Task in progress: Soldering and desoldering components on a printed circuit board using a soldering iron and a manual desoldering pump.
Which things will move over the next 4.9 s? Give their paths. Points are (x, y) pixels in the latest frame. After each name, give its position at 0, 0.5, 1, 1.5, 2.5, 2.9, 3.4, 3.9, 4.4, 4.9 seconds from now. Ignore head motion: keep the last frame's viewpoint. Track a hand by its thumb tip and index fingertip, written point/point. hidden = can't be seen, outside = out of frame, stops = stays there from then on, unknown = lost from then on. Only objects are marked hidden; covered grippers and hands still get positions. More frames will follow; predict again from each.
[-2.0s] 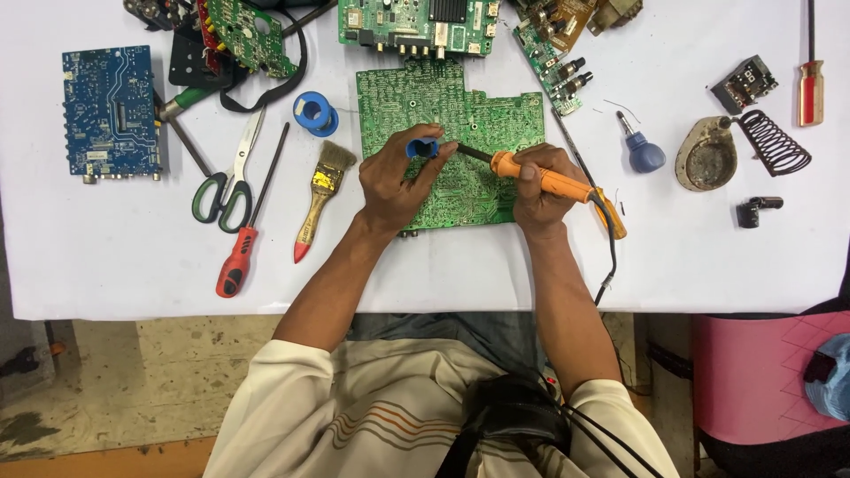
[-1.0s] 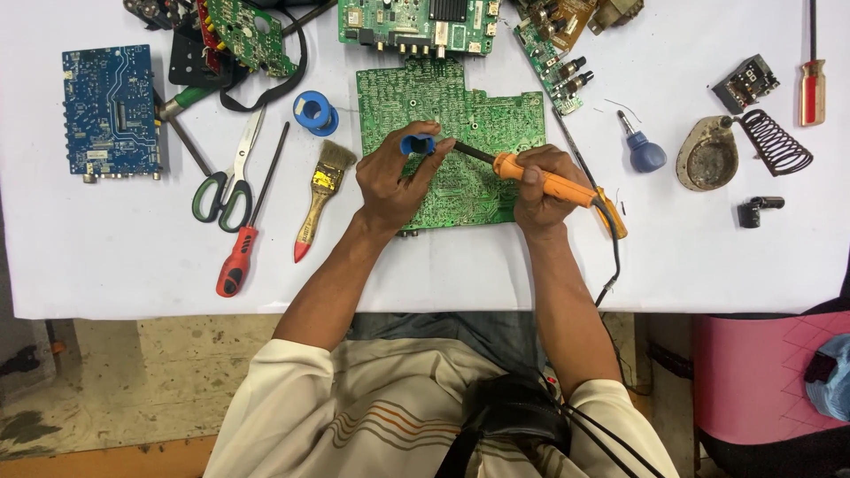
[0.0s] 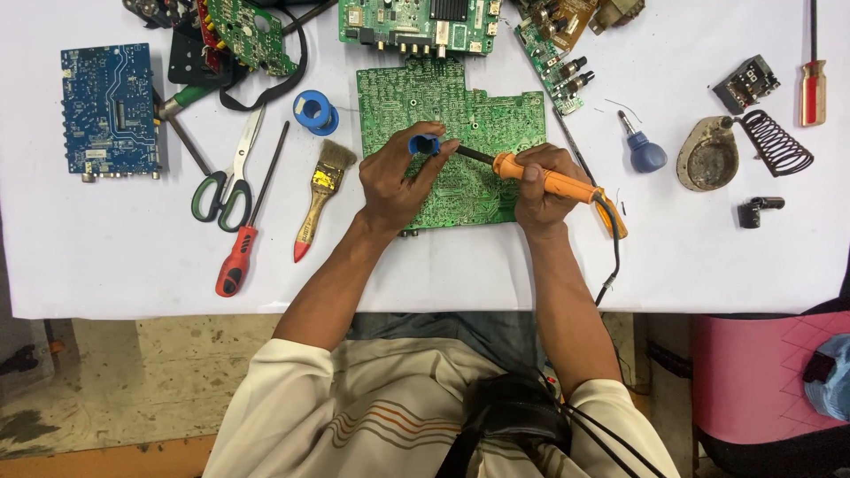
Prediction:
blue desoldering pump: (424, 145) (423, 152) (423, 148) (422, 146) (421, 152) (411, 148) (424, 161) stops

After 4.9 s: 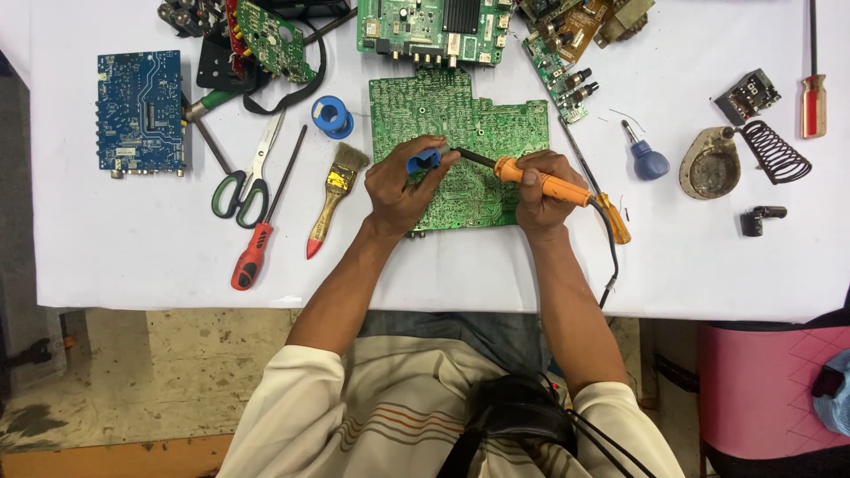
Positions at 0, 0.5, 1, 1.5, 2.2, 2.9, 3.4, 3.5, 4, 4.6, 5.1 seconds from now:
blue desoldering pump: (424, 161) (423, 158) (416, 153) (403, 125) (428, 121) (437, 147) (412, 130) (411, 129) (419, 140) (423, 142) (429, 143)
left hand: (451, 156)/(438, 140) (452, 156)/(438, 141) (449, 149)/(438, 138) (402, 161)/(427, 136) (437, 144)/(447, 112) (451, 149)/(450, 125) (432, 138)/(430, 120) (429, 137)/(431, 119) (440, 144)/(440, 127) (443, 147)/(443, 128) (448, 145)/(447, 124)

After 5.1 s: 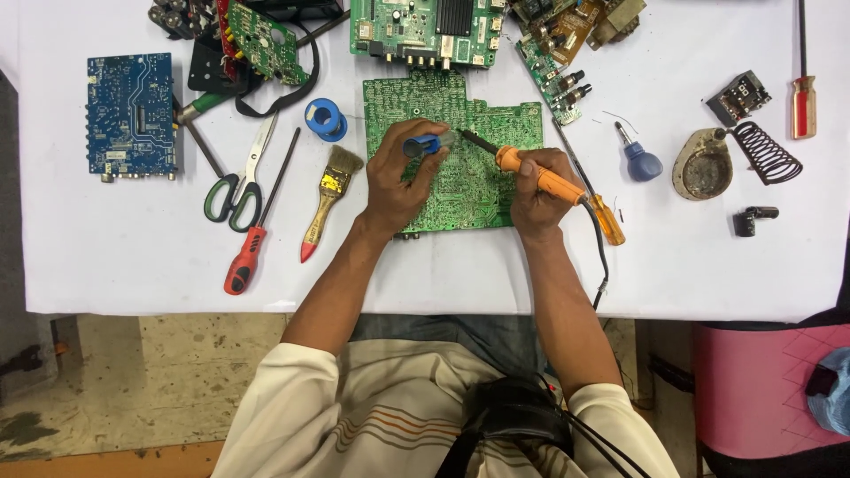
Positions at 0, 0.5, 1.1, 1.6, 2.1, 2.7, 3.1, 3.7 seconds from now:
orange soldering iron: (513, 161) (512, 160) (538, 154) (536, 158) (543, 150) (485, 120) (501, 146) (486, 148)
blue desoldering pump: (422, 145) (418, 142) (427, 151) (437, 154) (424, 134) (479, 166) (498, 193) (475, 190)
left hand: (441, 147)/(440, 126) (439, 141)/(435, 121) (443, 148)/(440, 126) (448, 155)/(449, 133) (441, 152)/(445, 133) (482, 171)/(478, 146) (491, 186)/(487, 160) (472, 188)/(478, 169)
right hand: (530, 161)/(521, 157) (528, 158)/(519, 155) (558, 137)/(545, 146) (564, 144)/(550, 153) (561, 179)/(572, 137) (500, 177)/(487, 146) (497, 199)/(520, 169) (477, 197)/(495, 180)

